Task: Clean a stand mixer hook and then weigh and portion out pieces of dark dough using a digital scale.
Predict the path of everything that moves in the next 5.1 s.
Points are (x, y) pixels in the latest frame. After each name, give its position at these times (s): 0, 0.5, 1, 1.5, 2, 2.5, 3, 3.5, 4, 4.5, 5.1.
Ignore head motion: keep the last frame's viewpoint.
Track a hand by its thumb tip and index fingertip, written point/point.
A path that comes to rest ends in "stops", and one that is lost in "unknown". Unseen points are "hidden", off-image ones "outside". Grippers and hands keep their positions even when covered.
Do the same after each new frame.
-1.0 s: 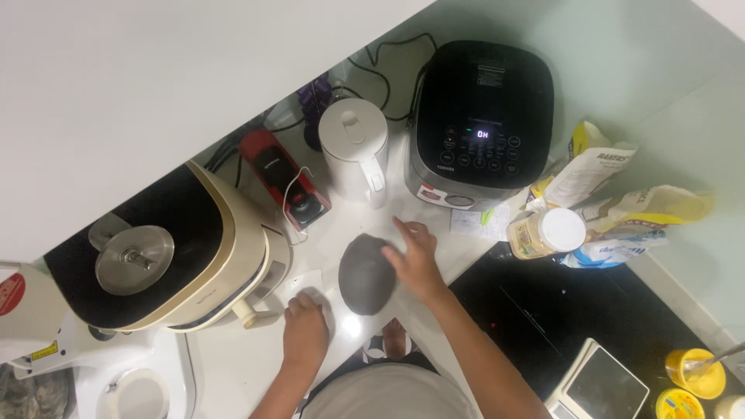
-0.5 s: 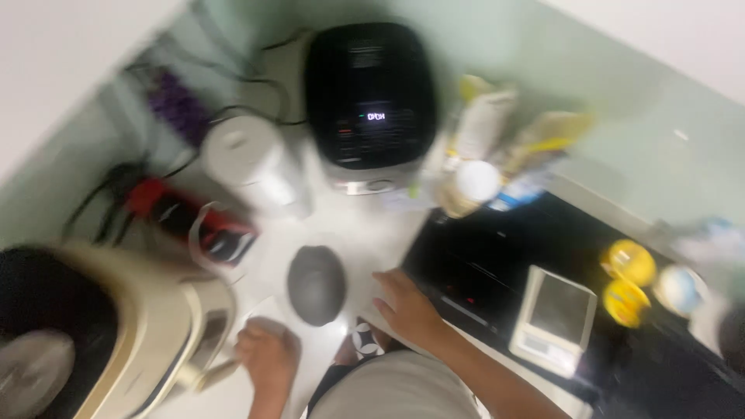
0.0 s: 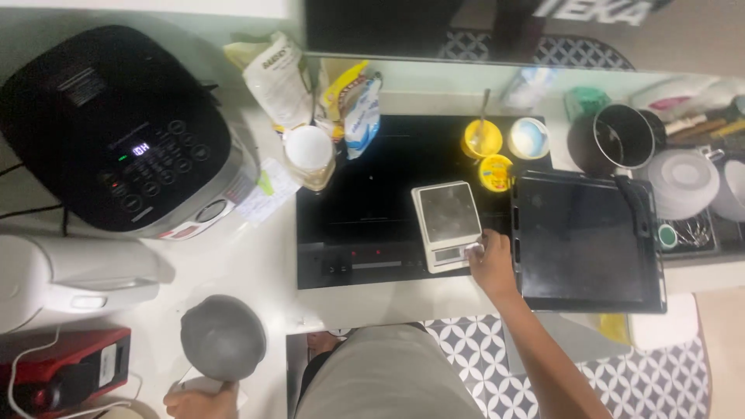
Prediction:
white plastic dough scraper: (198, 385) (195, 397) (181, 343) (190, 304) (163, 314) (214, 330) (184, 404) (248, 303) (241, 338) (216, 331) (219, 354)
digital kitchen scale: (448, 225) (405, 222) (382, 219) stops
large lump of dark dough: (223, 336) (223, 336) (223, 336) (210, 345) (233, 359) (180, 366) stops
medium strip of dark dough: hidden hidden hidden hidden hidden (206, 350) (194, 343) (209, 324) (220, 317) (199, 310) (229, 305)
small ball of dark dough: hidden hidden hidden hidden hidden hidden hidden (264, 306) (336, 228) (376, 215) (376, 215)
left hand: (237, 376)/(175, 395) (216, 403)/(177, 415) (186, 339)/(173, 344) (204, 312)/(198, 313) (174, 314)/(164, 319) (235, 339)/(224, 338) (192, 408)/(170, 407) (265, 319)/(246, 314) (246, 333)/(234, 329) (225, 319)/(209, 326) (227, 362)/(220, 358)
right hand: (473, 250)/(487, 232) (413, 243)/(429, 210) (255, 295)/(241, 268) (210, 317)/(186, 299) (243, 323)/(234, 290) (226, 348)/(215, 339) (255, 340)/(232, 325) (264, 320)/(257, 300) (339, 248)/(337, 211) (226, 315)/(214, 284) (256, 298)/(249, 281)

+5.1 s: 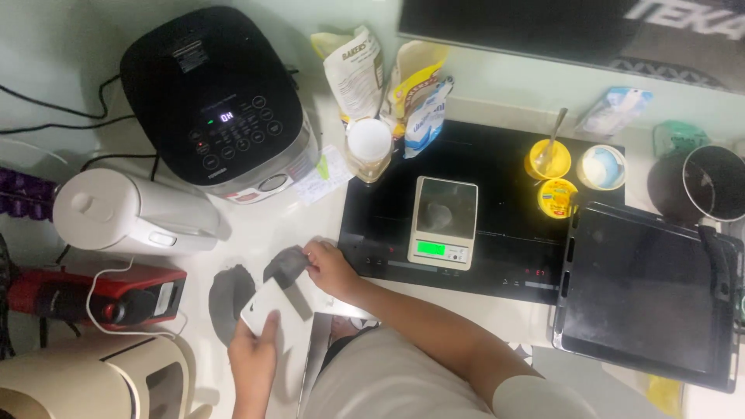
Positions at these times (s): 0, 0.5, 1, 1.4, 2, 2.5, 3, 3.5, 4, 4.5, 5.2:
white plastic dough scraper: (268, 307) (384, 262) (344, 246) (295, 264) (286, 279) (265, 305) (281, 296) (296, 279) (277, 275) (271, 278) (228, 312)
small ball of dark dough: (438, 216) (438, 216) (438, 216) (438, 216) (438, 216) (438, 216) (438, 216) (438, 216) (436, 214) (401, 226) (299, 249)
left hand: (274, 316)/(267, 311) (386, 262)/(376, 245) (348, 250)/(331, 241) (297, 269)/(282, 266) (288, 275)/(277, 273) (263, 303)/(253, 301) (279, 296)/(271, 290) (298, 281)/(285, 271) (281, 276)/(265, 273) (317, 274)/(298, 255) (320, 254)/(287, 231)
right hand: (308, 267)/(305, 250) (450, 227)/(450, 212) (446, 227)/(450, 215) (313, 266)/(309, 255) (322, 262)/(321, 252) (288, 280)/(281, 247) (308, 263)/(307, 251) (316, 261)/(315, 255) (427, 229)/(435, 202) (411, 237)/(405, 212) (349, 228)/(340, 219)

